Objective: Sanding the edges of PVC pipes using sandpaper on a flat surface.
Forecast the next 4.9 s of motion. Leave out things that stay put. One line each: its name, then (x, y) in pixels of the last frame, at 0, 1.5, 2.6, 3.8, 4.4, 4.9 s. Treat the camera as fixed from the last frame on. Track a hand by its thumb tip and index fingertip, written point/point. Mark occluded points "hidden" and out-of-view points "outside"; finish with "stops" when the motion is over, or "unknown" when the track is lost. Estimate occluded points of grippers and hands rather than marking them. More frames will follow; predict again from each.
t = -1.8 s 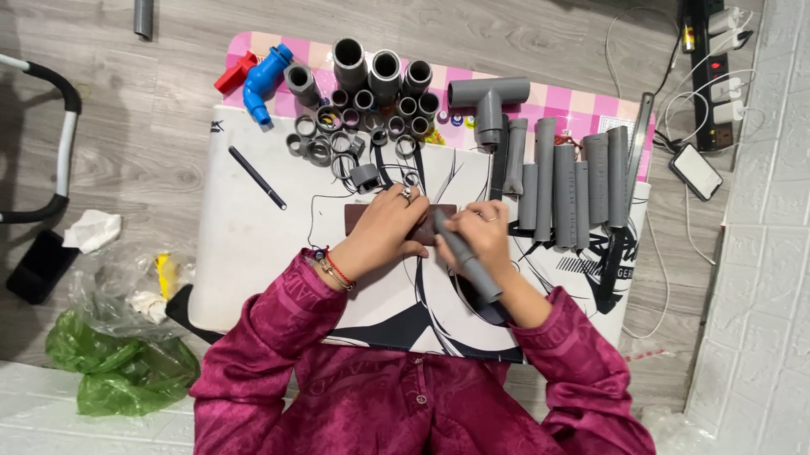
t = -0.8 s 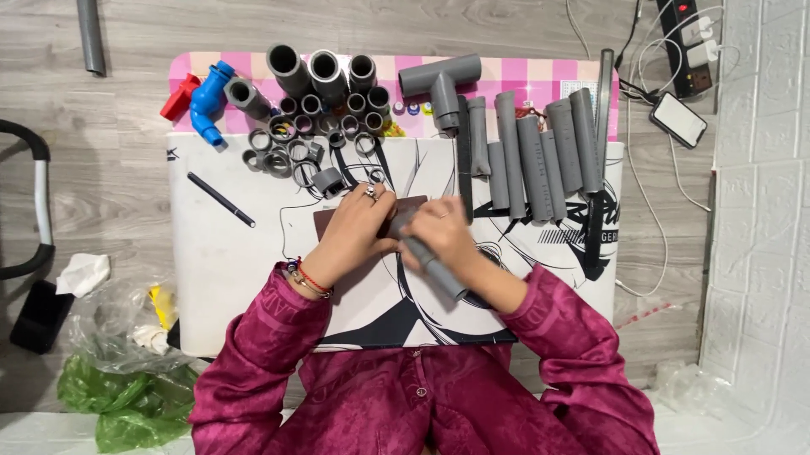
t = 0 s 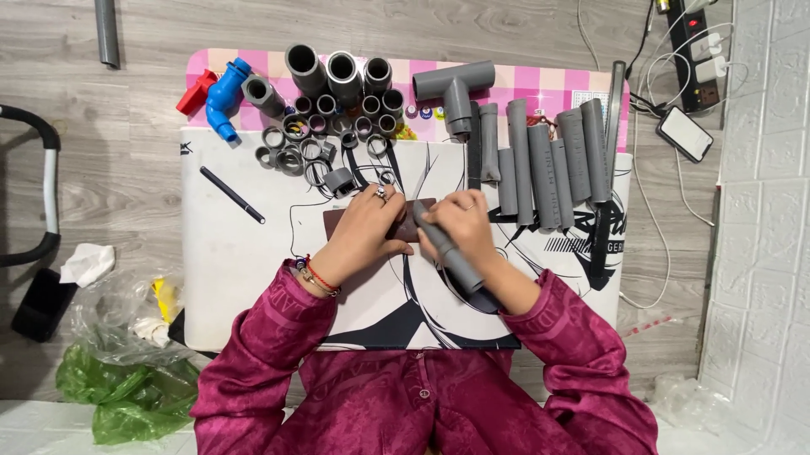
gray PVC pipe with tapered end: (449, 254) (448, 248) (470, 273) (449, 264) (457, 260) (451, 256)
right hand: (418, 217)/(422, 220) (415, 220)/(425, 219) (430, 252)/(439, 230) (415, 241)/(405, 233) (425, 240)/(415, 242) (420, 239)/(413, 239)

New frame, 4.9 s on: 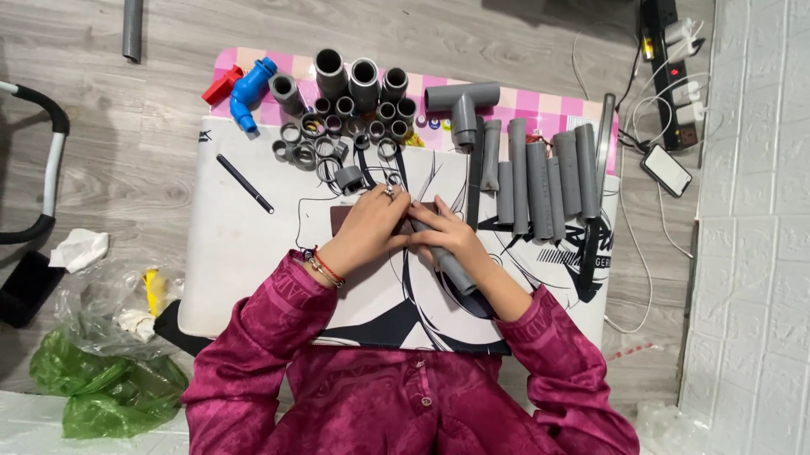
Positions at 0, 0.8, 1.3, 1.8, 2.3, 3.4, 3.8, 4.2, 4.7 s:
gray PVC pipe with tapered end: (445, 259) (451, 266) (447, 264) (512, 253) (468, 265) (465, 273) (462, 273) (450, 273) (444, 279)
left hand: (413, 244)/(403, 213) (411, 241)/(398, 214) (407, 244)/(399, 214) (419, 247)/(403, 217) (434, 243)/(444, 211) (410, 212)/(404, 222) (410, 212)/(413, 207) (425, 221)/(432, 196) (438, 247)/(445, 240)
right hand: (417, 241)/(411, 241) (419, 244)/(413, 242) (417, 243)/(412, 242) (486, 256)/(459, 229) (438, 246)/(447, 236) (436, 250)/(438, 247) (435, 252)/(435, 250) (432, 252)/(428, 256) (436, 259)/(423, 264)

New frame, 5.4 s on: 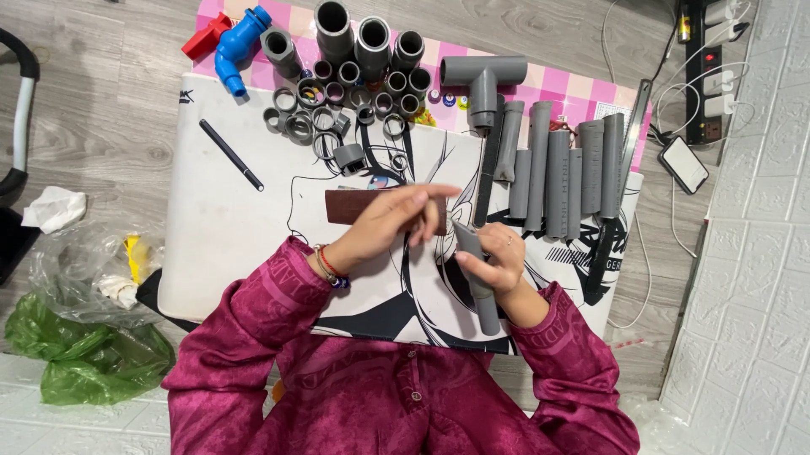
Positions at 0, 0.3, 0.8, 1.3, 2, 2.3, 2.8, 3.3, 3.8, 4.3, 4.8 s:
gray PVC pipe with tapered end: (477, 278) (482, 268) (474, 278) (479, 275) (485, 268) (484, 267) (489, 266) (487, 269) (489, 267) (482, 270) (492, 267)
left hand: (422, 193)/(457, 189) (442, 219)/(448, 183) (444, 242)/(444, 222) (443, 230)/(433, 222) (442, 238)/(461, 204) (432, 233)/(460, 198) (426, 232)/(456, 201) stops
right hand: (455, 262)/(452, 259) (452, 255)/(465, 240) (446, 267)/(453, 252) (449, 266)/(459, 248) (456, 258)/(472, 238) (456, 258)/(472, 236) (463, 255)/(479, 234) (459, 257)/(472, 234) (461, 257)/(475, 232) (458, 260)/(469, 236) (466, 255)/(480, 230)

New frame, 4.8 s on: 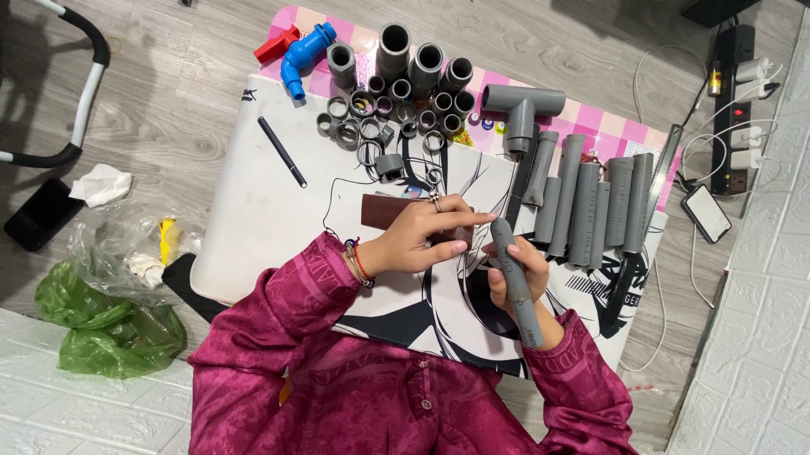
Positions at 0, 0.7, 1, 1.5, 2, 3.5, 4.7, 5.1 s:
gray PVC pipe with tapered end: (516, 283) (509, 301) (495, 304) (498, 300) (501, 299) (490, 264) (494, 265) (491, 258)
left hand: (461, 246)/(489, 219) (475, 249)/(495, 235) (480, 255)/(500, 243) (477, 245)/(483, 237) (478, 243)/(482, 236) (449, 250)/(441, 221) (450, 250)/(435, 223) (450, 252)/(434, 224)
right hand: (491, 269)/(507, 247) (479, 281)/(490, 254) (459, 290)/(468, 259) (462, 274)/(477, 251) (468, 274)/(478, 253) (466, 254)/(466, 233) (472, 252)/(472, 248) (470, 244)/(469, 240)

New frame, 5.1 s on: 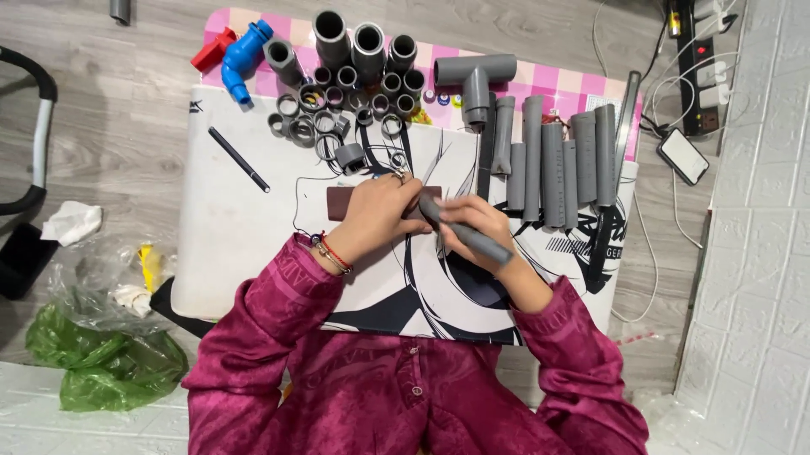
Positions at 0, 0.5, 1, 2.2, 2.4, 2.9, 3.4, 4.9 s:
gray PVC pipe with tapered end: (464, 233) (477, 228) (472, 223) (469, 224) (476, 230) (474, 229) (478, 222) (468, 252)
left hand: (425, 232)/(405, 207) (427, 231)/(406, 203) (428, 231)/(408, 204) (428, 233)/(408, 205) (424, 232)/(406, 204) (426, 231)/(407, 204) (427, 232)/(409, 201) (402, 185)/(451, 194)
right hand: (441, 221)/(440, 217) (452, 223)/(452, 219) (448, 218)/(447, 212) (437, 213)/(444, 208) (443, 222)/(451, 216) (444, 219)/(449, 213) (446, 210)/(451, 206) (451, 245)/(452, 242)

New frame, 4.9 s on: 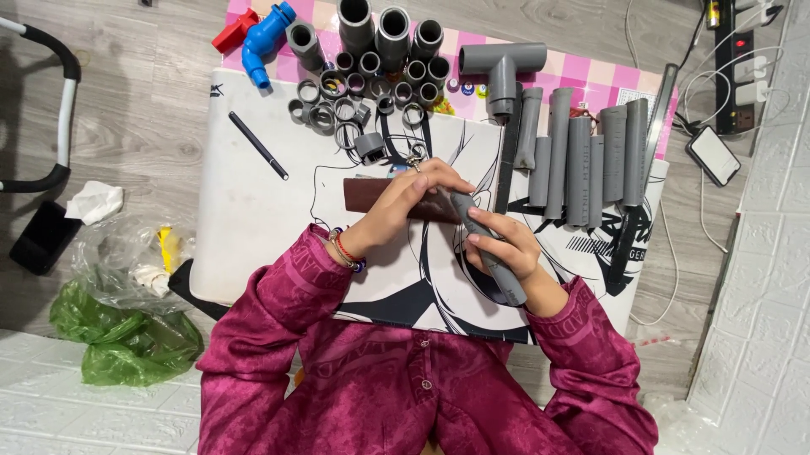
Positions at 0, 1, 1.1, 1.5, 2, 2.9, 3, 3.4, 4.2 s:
left hand: (424, 177)/(473, 188) (441, 207)/(468, 183) (442, 210)/(471, 181) (445, 216)/(470, 183) (443, 214)/(467, 183) (450, 203)/(470, 179) (454, 204)/(468, 180) (457, 201)/(447, 193) (454, 198)/(457, 197)

